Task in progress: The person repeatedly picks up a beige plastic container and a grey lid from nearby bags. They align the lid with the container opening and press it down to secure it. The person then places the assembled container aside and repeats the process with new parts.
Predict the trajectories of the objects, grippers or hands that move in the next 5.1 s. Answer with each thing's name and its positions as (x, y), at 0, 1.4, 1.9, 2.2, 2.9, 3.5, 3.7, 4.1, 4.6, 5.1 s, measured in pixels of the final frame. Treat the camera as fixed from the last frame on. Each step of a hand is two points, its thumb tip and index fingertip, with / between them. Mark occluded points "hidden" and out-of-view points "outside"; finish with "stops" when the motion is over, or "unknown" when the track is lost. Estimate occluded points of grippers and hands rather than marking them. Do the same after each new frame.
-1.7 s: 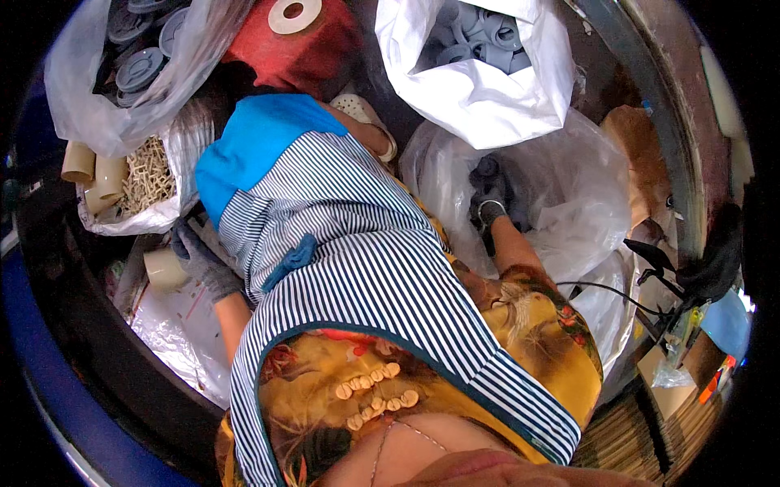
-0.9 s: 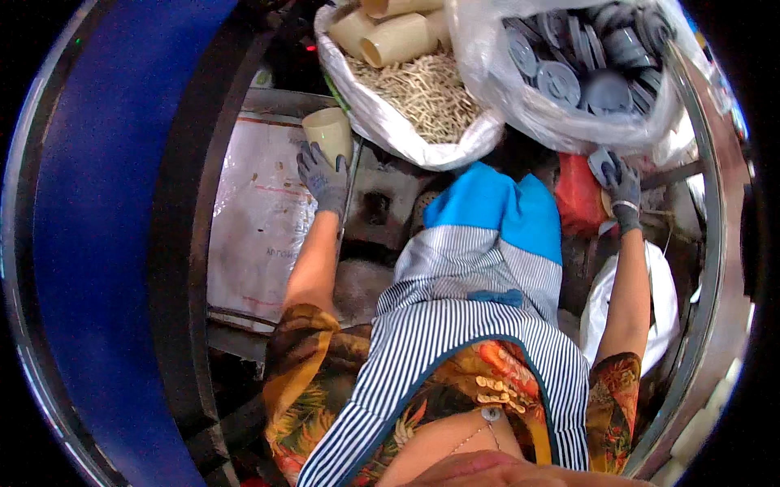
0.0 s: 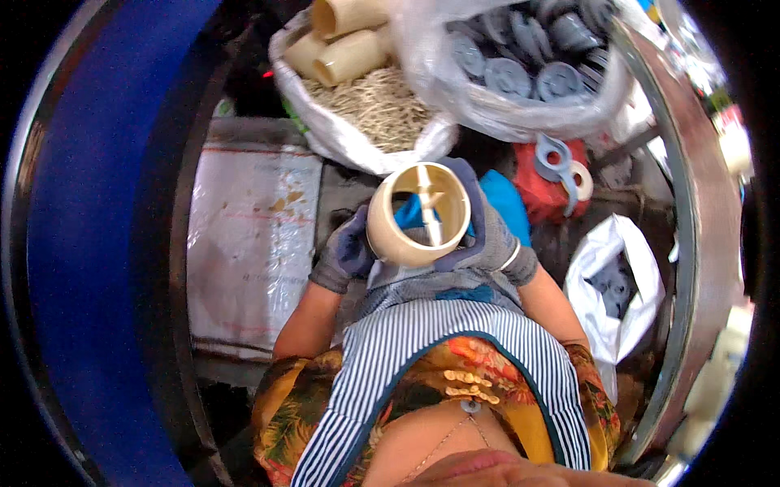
beige plastic jug body: (418, 214) (457, 199) (470, 213) (455, 218) (462, 218) (464, 209) (461, 210) (468, 210) (547, 150) (555, 164)
grey spout top with handle: (555, 162) (555, 162) (544, 151) (537, 145) (489, 158) (493, 162) (485, 165) (481, 165) (554, 101) (565, 126)
cream ring disc: (580, 181) (580, 181) (580, 181) (580, 181) (580, 181) (580, 181) (580, 181) (569, 156) (596, 215) (597, 102)
left hand: (359, 213)/(382, 200) (421, 116)/(425, 93) (456, 174)/(471, 161) (460, 186)/(467, 163) (457, 151)/(488, 171) (496, 160)/(498, 165) (483, 169)/(490, 164) (476, 180)/(479, 163) (545, 140)/(538, 89) (568, 164)/(564, 105)
right hand: (443, 263)/(453, 171) (472, 251)/(477, 169) (548, 175)/(566, 151) (565, 160)/(562, 145) (526, 164)/(514, 155) (519, 176)/(516, 158) (512, 181)/(511, 159) (541, 170)/(550, 150) (606, 207)/(612, 199) (615, 115)/(620, 107)

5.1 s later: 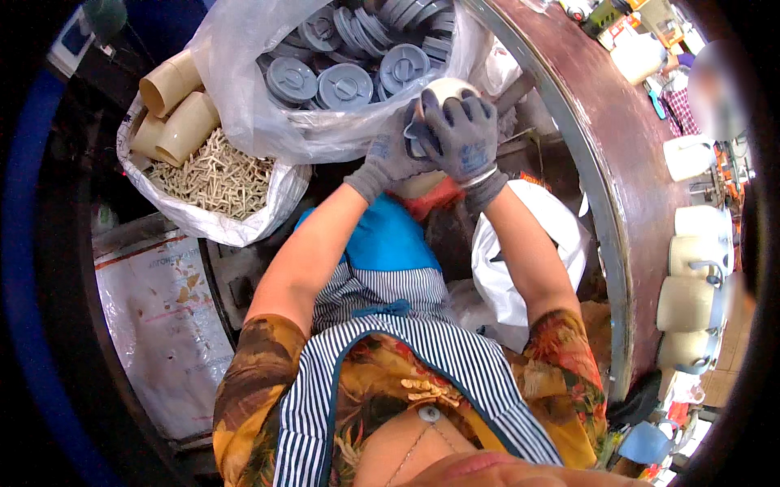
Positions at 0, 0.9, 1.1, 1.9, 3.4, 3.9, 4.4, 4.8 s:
beige plastic jug body: (420, 183) (265, 220) (272, 220) (293, 239) (660, 211) hidden hidden hidden
grey spout top with handle: (420, 131) (203, 255) (213, 257) (218, 281) hidden hidden hidden hidden
cream ring disc: (448, 95) (439, 171) stops
round grey lid: (405, 68) (405, 68) (410, 67) (361, 186) (716, 218) hidden hidden hidden
clear plastic bag of grey lids: (341, 73) (341, 73) (341, 73) (341, 73) (341, 73) (341, 73) (315, 36) (323, 51)
left hand: (441, 164)/(418, 100) (206, 252)/(194, 235) (217, 260)/(204, 246) (253, 272)/(224, 243) (369, 272)/(355, 204) (334, 191)/(313, 146) (232, 38)/(223, 20) (332, 161)/(346, 125)
right hand: (478, 95)/(483, 81) (383, 95)/(377, 82) (400, 81)/(393, 75) (375, 188)/(367, 142) (681, 265)/(690, 250) (529, 136)/(547, 105) (414, 102)/(411, 71) (413, 146)/(395, 118)

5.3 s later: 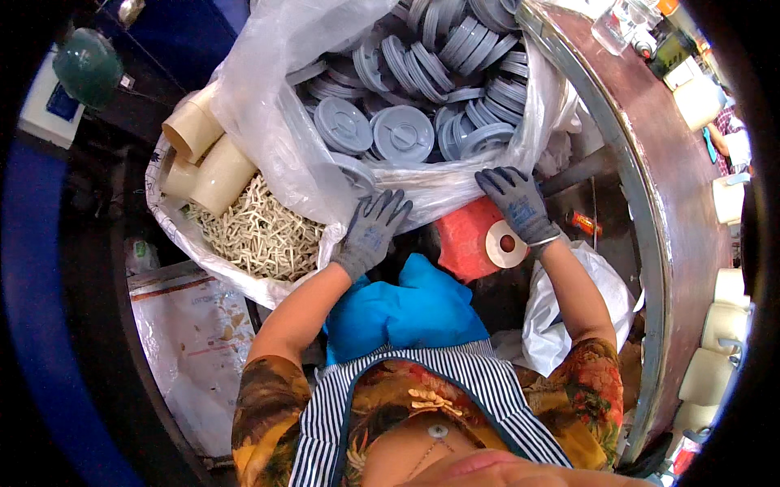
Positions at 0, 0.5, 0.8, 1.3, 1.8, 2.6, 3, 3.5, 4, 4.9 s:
clear plastic bag of grey lids: (396, 103) (397, 91) (401, 91) (400, 86) (433, 185) stops
round grey lid: (351, 174) (351, 174) (351, 174) (351, 174) (378, 145) (433, 129) stops
beige plastic jug body: hidden hidden hidden hidden hidden hidden (168, 332) (227, 317) (279, 430) (385, 420)
left hand: (396, 231)/(409, 203) (399, 194)/(407, 169) (398, 221)/(410, 197) (405, 229)/(409, 200) (361, 266)/(353, 234) (277, 331)/(266, 324) (207, 338)/(182, 359) (211, 306)/(195, 305) (312, 435)/(275, 425) (388, 447)/(381, 431)
right hand: (496, 194)/(478, 175) (481, 152)/(474, 149) (491, 179)/(484, 168) (485, 182)/(486, 163) (400, 137)/(410, 115) (482, 269)/(481, 251) (505, 275)/(502, 259) (498, 271)/(498, 253) (374, 423)/(360, 371) (409, 430)/(381, 376)

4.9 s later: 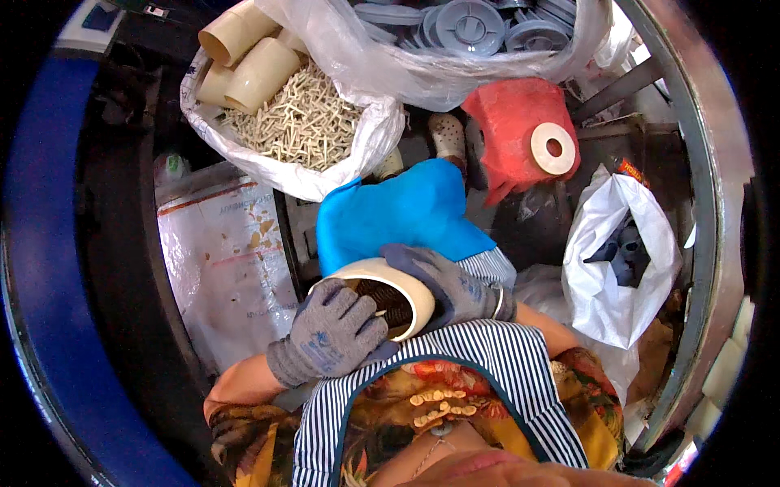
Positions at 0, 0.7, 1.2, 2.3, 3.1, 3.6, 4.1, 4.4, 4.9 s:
beige plastic jug body: (380, 300) (355, 328) (373, 305) (483, 275) (426, 268) (436, 268) (369, 278) (365, 281) (443, 287)
grey spout top with handle: hidden hidden hidden hidden (545, 316) (560, 350) (472, 233) (466, 256) (511, 155)
left hand: (381, 346)/(376, 321) (296, 232)/(291, 271) (287, 224)/(314, 238) (470, 317)/(444, 196) (381, 224)/(413, 166) (385, 216)/(420, 167) (266, 248)/(312, 182) (278, 253)/(320, 189) (410, 233)/(454, 190)
right hand: (414, 337)/(389, 257) (397, 346)/(352, 291) (406, 333)/(375, 255) (452, 313)/(522, 249) (533, 323)/(540, 318) (569, 325)/(566, 322) (542, 239)/(539, 225) (495, 287)/(501, 254) (571, 183)/(549, 182)

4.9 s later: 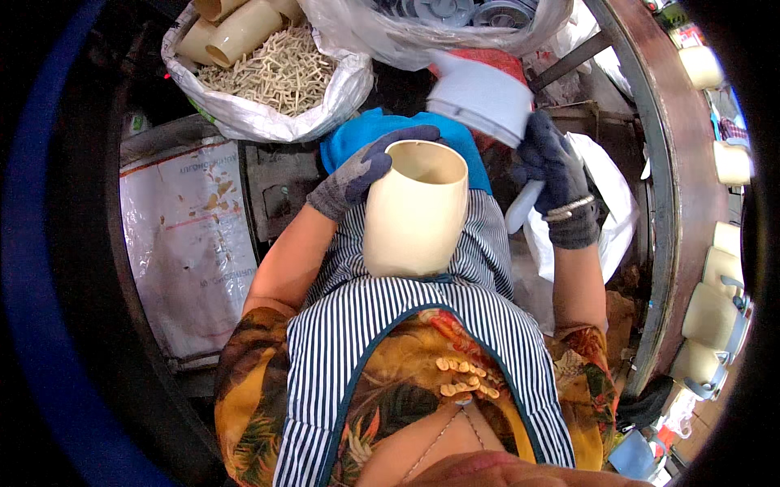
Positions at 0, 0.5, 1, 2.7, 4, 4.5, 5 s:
cream ring disc: (515, 105) (515, 105) (515, 105) (539, 125) (511, 100) stops
beige plastic jug body: (416, 209) (416, 202) (414, 200) (495, 57) (350, 56) (375, 80) (383, 94)
grey spout top with handle: (480, 97) (437, 113) (435, 115) (514, 10) (284, 79) (309, 99) (308, 120)
round grey lid: hidden hidden hidden hidden (495, 17) (507, 91) (497, 80)
left hand: (387, 151)/(424, 129) (397, 137)/(412, 123) (398, 135)/(411, 122) (513, 50)/outside (289, 64)/(277, 55) (303, 91)/(294, 81) (304, 107)/(297, 96)
right hand: (534, 122)/(513, 125) (490, 108)/(473, 123) (484, 112)/(471, 126) (537, 115)/(544, 107) (505, 32)/(510, 12) (521, 76)/(529, 66) (498, 95)/(497, 71)

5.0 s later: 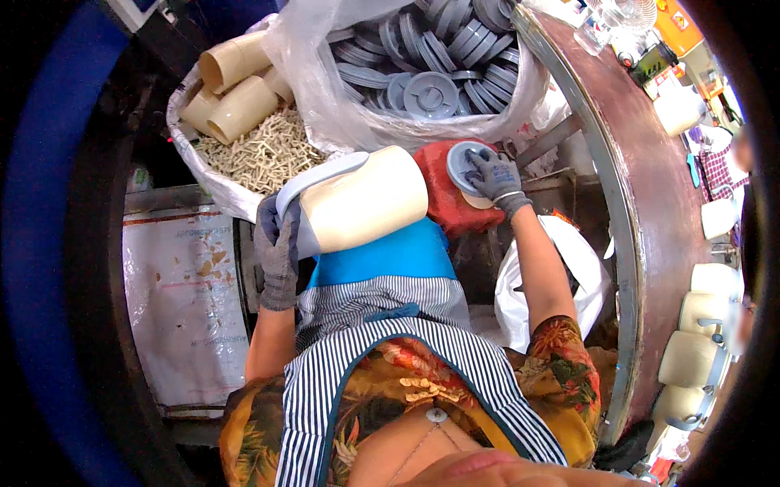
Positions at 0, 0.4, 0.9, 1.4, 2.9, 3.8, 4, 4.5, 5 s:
beige plastic jug body: (361, 201) (358, 227) (368, 249) (381, 263) (390, 275) (701, 226) hidden hidden hidden
grey spout top with handle: (296, 223) (275, 251) (278, 252) (283, 257) (313, 259) hidden hidden hidden hidden
round grey lid: (470, 167) (438, 208) (457, 247) (469, 263) (466, 276) hidden hidden hidden hidden
beige plastic jug body: hidden hidden hidden hidden hidden (210, 299) (223, 320) (346, 269) (383, 258)
left hand: (293, 212)/(287, 198) (304, 242)/(288, 215) (277, 205)/(303, 210) (306, 227)/(312, 210) (327, 253)/(319, 200) (217, 288)/(182, 287) (220, 307)/(192, 316) (323, 315)/(263, 256) (396, 287)/(401, 255)
right hand: (471, 182)/(471, 158) (450, 216)/(451, 167) (447, 265)/(453, 213) (447, 284)/(463, 230) (482, 242)/(487, 217) (691, 220)/(702, 217) (584, 174)/(594, 148) (368, 331)/(387, 210) (385, 319)/(427, 239)

